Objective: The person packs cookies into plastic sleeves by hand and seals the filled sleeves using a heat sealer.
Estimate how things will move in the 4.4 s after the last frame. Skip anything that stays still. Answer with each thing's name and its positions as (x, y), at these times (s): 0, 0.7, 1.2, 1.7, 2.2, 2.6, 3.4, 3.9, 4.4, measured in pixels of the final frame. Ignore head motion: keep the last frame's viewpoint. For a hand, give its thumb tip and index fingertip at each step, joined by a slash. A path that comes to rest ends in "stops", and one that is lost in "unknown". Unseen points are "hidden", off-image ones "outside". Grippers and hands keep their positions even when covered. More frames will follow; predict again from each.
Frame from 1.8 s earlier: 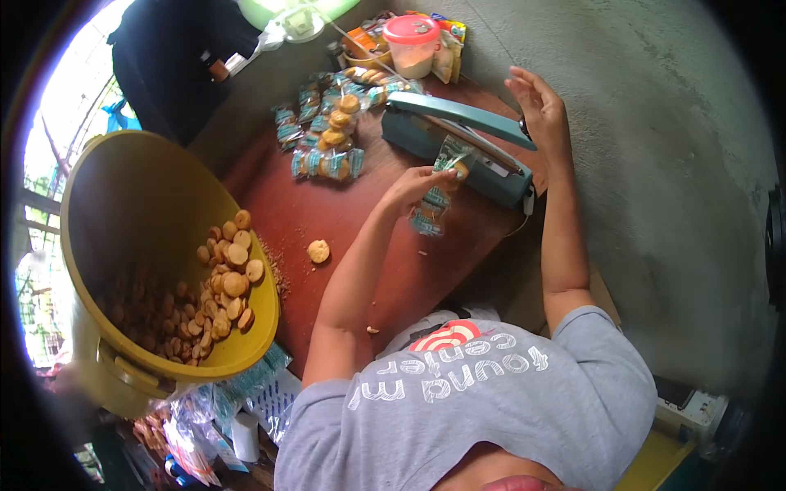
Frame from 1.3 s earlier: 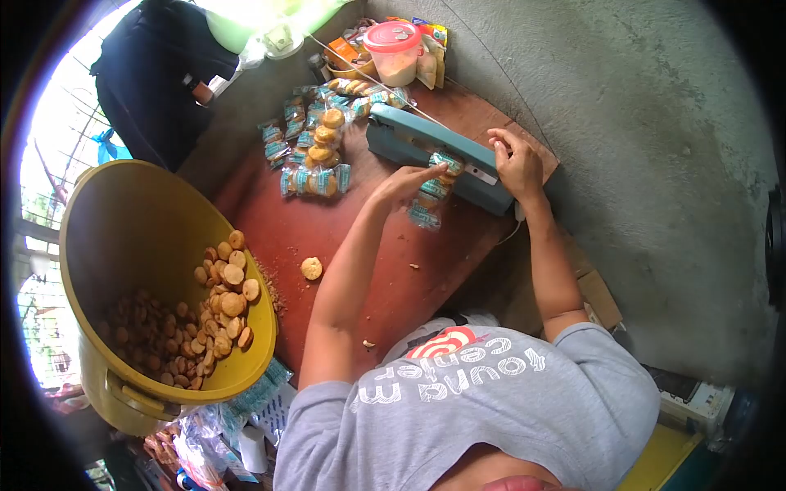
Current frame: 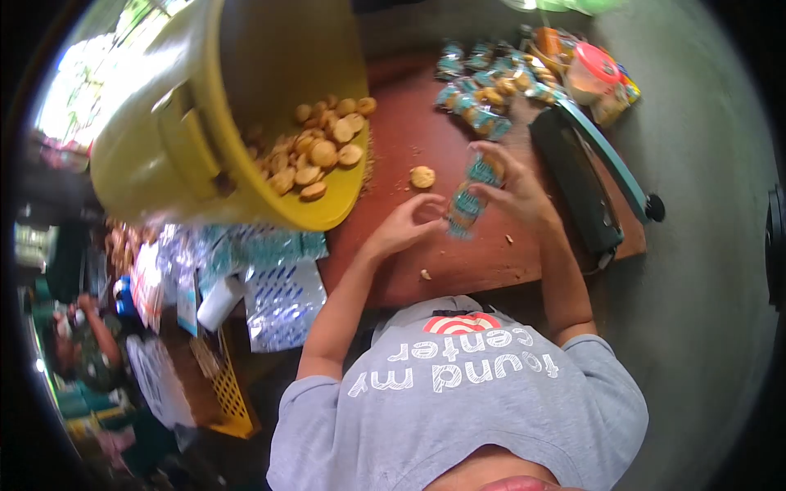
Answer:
teal-printed plastic cookie sleeve: (474, 194) (489, 55) stops
teal-printed plastic cookie sleeve: hidden (247, 256) (264, 263) (392, 249) (405, 238) (394, 227) (385, 230) (382, 224) (379, 227)
round golden cookie: hidden hidden (324, 156) (377, 184) (410, 220) (389, 217) hidden hidden hidden
round golden cookie: hidden hidden hidden hidden hidden (350, 123) (350, 123) (350, 123) (350, 142)
left hand: (446, 225)/(445, 207) (230, 259)/(224, 254) (261, 250)/(252, 243) (384, 220)/(383, 211) (396, 202)/(404, 200) (394, 219)/(397, 206) (390, 211)/(392, 201) (398, 219)/(390, 205) (397, 225)/(386, 207)
right hand: (477, 189)/(475, 150) (401, 144)/(388, 125) (324, 164)/(312, 146) (382, 177)/(371, 168) (402, 213)/(394, 206) (368, 143)/(363, 135) (362, 175)/(361, 172) (362, 120)/(357, 115) (356, 141)/(351, 128)

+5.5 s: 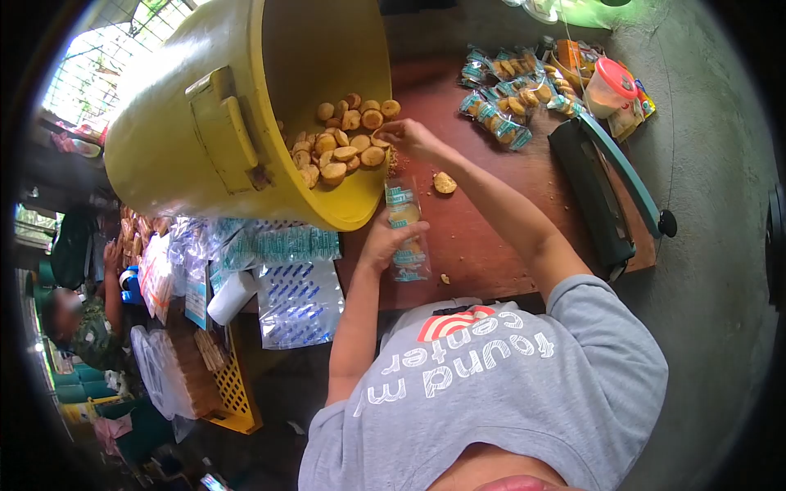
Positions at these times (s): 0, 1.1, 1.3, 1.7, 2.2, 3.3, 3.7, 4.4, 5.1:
teal-printed plastic cookie sleeve: (407, 232) (399, 233) (405, 229) (418, 225) (451, 218) (564, 215) (574, 215) (497, 207) (548, 78)
round golden cookie: (445, 183) (445, 183) (447, 185) (426, 186) hidden hidden hidden hidden hidden
left hand: (423, 225)/(412, 212) (404, 211)/(403, 201) (414, 217)/(413, 202) (438, 218)/(434, 205) (477, 187)/(481, 190) (603, 203)/(587, 213) (592, 216)/(575, 217) (478, 229)/(478, 213) (242, 241)/(229, 240)
right hand: (379, 139)/(377, 135) (396, 176)/(389, 167) (450, 183)/(443, 179) (427, 180)/(422, 175) (477, 176)/(478, 174) (649, 217)/(647, 207) (651, 216)/(648, 205) (497, 206)/(500, 171) (413, 151)/(404, 136)

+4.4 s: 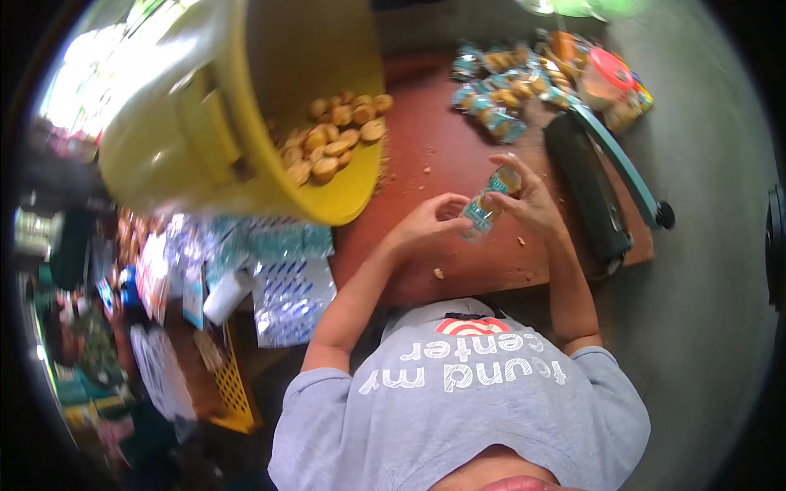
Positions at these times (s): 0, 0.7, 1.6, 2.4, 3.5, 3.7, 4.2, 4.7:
teal-printed plastic cookie sleeve: (491, 200) (543, 70) stops
teal-printed plastic cookie sleeve: hidden (250, 241) (404, 233) (421, 229) (427, 223) (425, 228) (400, 233) (401, 235)
round golden cookie: hidden hidden (394, 136) (427, 181) hidden hidden hidden hidden
round golden cookie: hidden hidden hidden (409, 149) (426, 168) (424, 200) hidden hidden
left hand: (470, 222)/(471, 207) (235, 238)/(224, 238) (388, 216)/(392, 213) (429, 199)/(432, 194) (435, 223)/(435, 202) (431, 225)/(432, 204) (406, 229)/(407, 213) (422, 238)/(413, 217)
right hand: (489, 198)/(491, 163) (402, 145)/(393, 130) (395, 160)/(385, 148) (425, 179)/(422, 170) (433, 161)/(424, 156) (427, 191)/(419, 185) (405, 179)/(405, 171) (398, 183)/(390, 180)

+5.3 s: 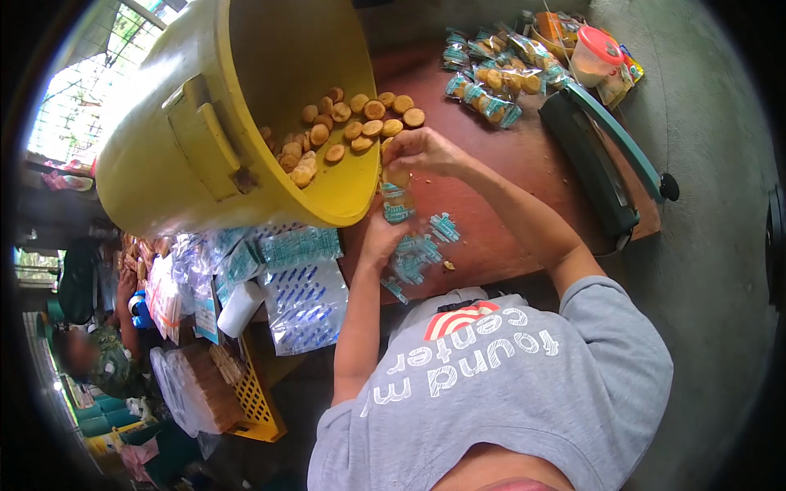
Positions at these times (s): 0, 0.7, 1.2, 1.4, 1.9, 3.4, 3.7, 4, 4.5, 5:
teal-printed plastic cookie sleeve: (403, 221) (401, 227) (416, 215) (429, 209) (549, 189) (581, 172) (503, 166) (522, 46) (511, 44) (511, 44)
teal-printed plastic cookie sleeve: (418, 257) (418, 257) (418, 257) (418, 257) (418, 257) (418, 257) (418, 257) (430, 250) (420, 237) (437, 234)
round golden cookie: hidden (398, 154) (398, 154) (398, 154) (398, 154) (398, 154) (398, 154) (398, 154) (404, 139) (431, 170)
left hand: (423, 220)/(414, 205) (407, 209)/(409, 198) (434, 205)/(429, 189) (447, 185)/(450, 180) (575, 187)/(574, 183) (579, 189)/(572, 181) (491, 192)/(490, 180) (436, 231)/(421, 218) (418, 196)/(419, 193) (441, 194)/(439, 181)
right hand: (391, 167)/(385, 163) (407, 144)/(399, 129) (412, 174)/(410, 175) (431, 174)/(431, 170) (645, 163)/(650, 148) (648, 168)/(658, 154) (526, 170)/(531, 132) (491, 82)/(496, 53) (408, 140)/(398, 130) (437, 165)/(428, 155)

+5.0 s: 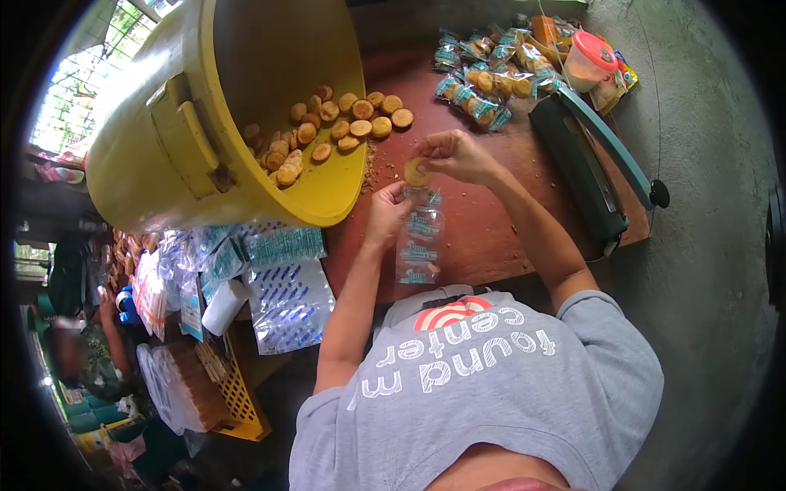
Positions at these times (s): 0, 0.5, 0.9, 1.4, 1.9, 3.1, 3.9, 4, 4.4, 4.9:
teal-printed plastic cookie sleeve: (420, 236) (422, 244) (413, 237) (409, 218) (407, 210) (398, 208) (398, 204) (398, 205) (391, 204) (398, 207)
round golden cookie: (416, 172) (414, 187) (412, 199) (409, 213) hidden hidden hidden hidden hidden hidden
round golden cookie: hidden hidden hidden hidden hidden (415, 147) (393, 178) (396, 190) hidden hidden
round golden cookie: hidden hidden hidden (358, 128) (358, 128) (358, 128) (358, 128) (358, 128) (357, 132) (395, 177)
left hand: (425, 195)/(424, 183) (407, 187)/(415, 183) (386, 188)/(396, 184) (411, 200)/(413, 192) (414, 208)/(410, 189) (405, 201)/(404, 181) (412, 199)/(408, 181) (411, 200)/(407, 185) (404, 200)/(395, 189) (406, 195)/(401, 183)
right hand: (421, 167)/(413, 156) (413, 192)/(406, 183) (391, 192)/(386, 183) (396, 144)/(389, 138) (381, 141)/(370, 125) (406, 134)/(406, 126) (389, 169)/(383, 168) (382, 174)/(378, 169) (353, 129)/(356, 124) (397, 170)/(390, 167)

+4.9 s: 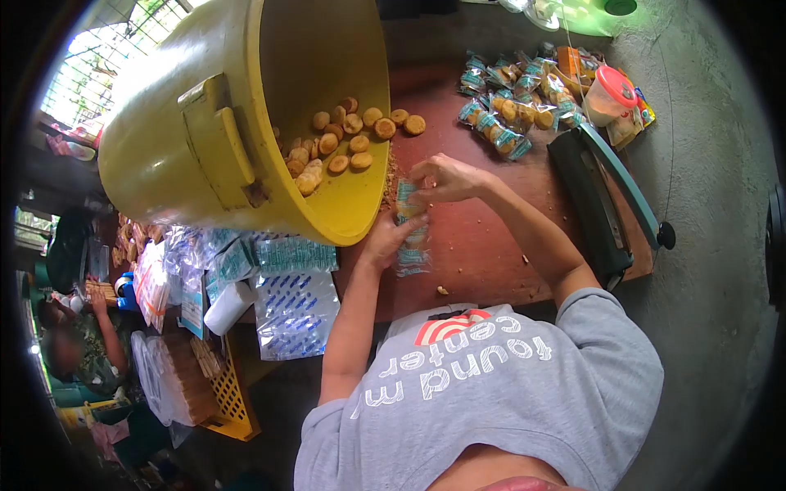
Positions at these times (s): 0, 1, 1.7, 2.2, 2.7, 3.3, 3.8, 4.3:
teal heat sealer lever: (624, 176) (624, 176) (637, 181) (613, 183) (613, 180) (628, 175) (619, 193) (619, 193)
teal-printed plastic cookie sleeve: (413, 227) (421, 221) (569, 228) (587, 222) (586, 221) (591, 216) (549, 115) (525, 90)
left hand: (426, 219)/(421, 206) (436, 209)/(435, 202) (584, 238)/(578, 232) (623, 215)/(608, 227) (596, 224)/(582, 228) (586, 227)/(577, 222) (409, 279)/(410, 267) (274, 259)/(259, 261)
right hand: (420, 194)/(412, 190) (421, 188)/(417, 183) (667, 215)/(675, 206) (648, 219)/(651, 214) (648, 227)/(645, 218) (658, 221)/(662, 207) (549, 127)/(564, 89) (379, 167)/(365, 144)

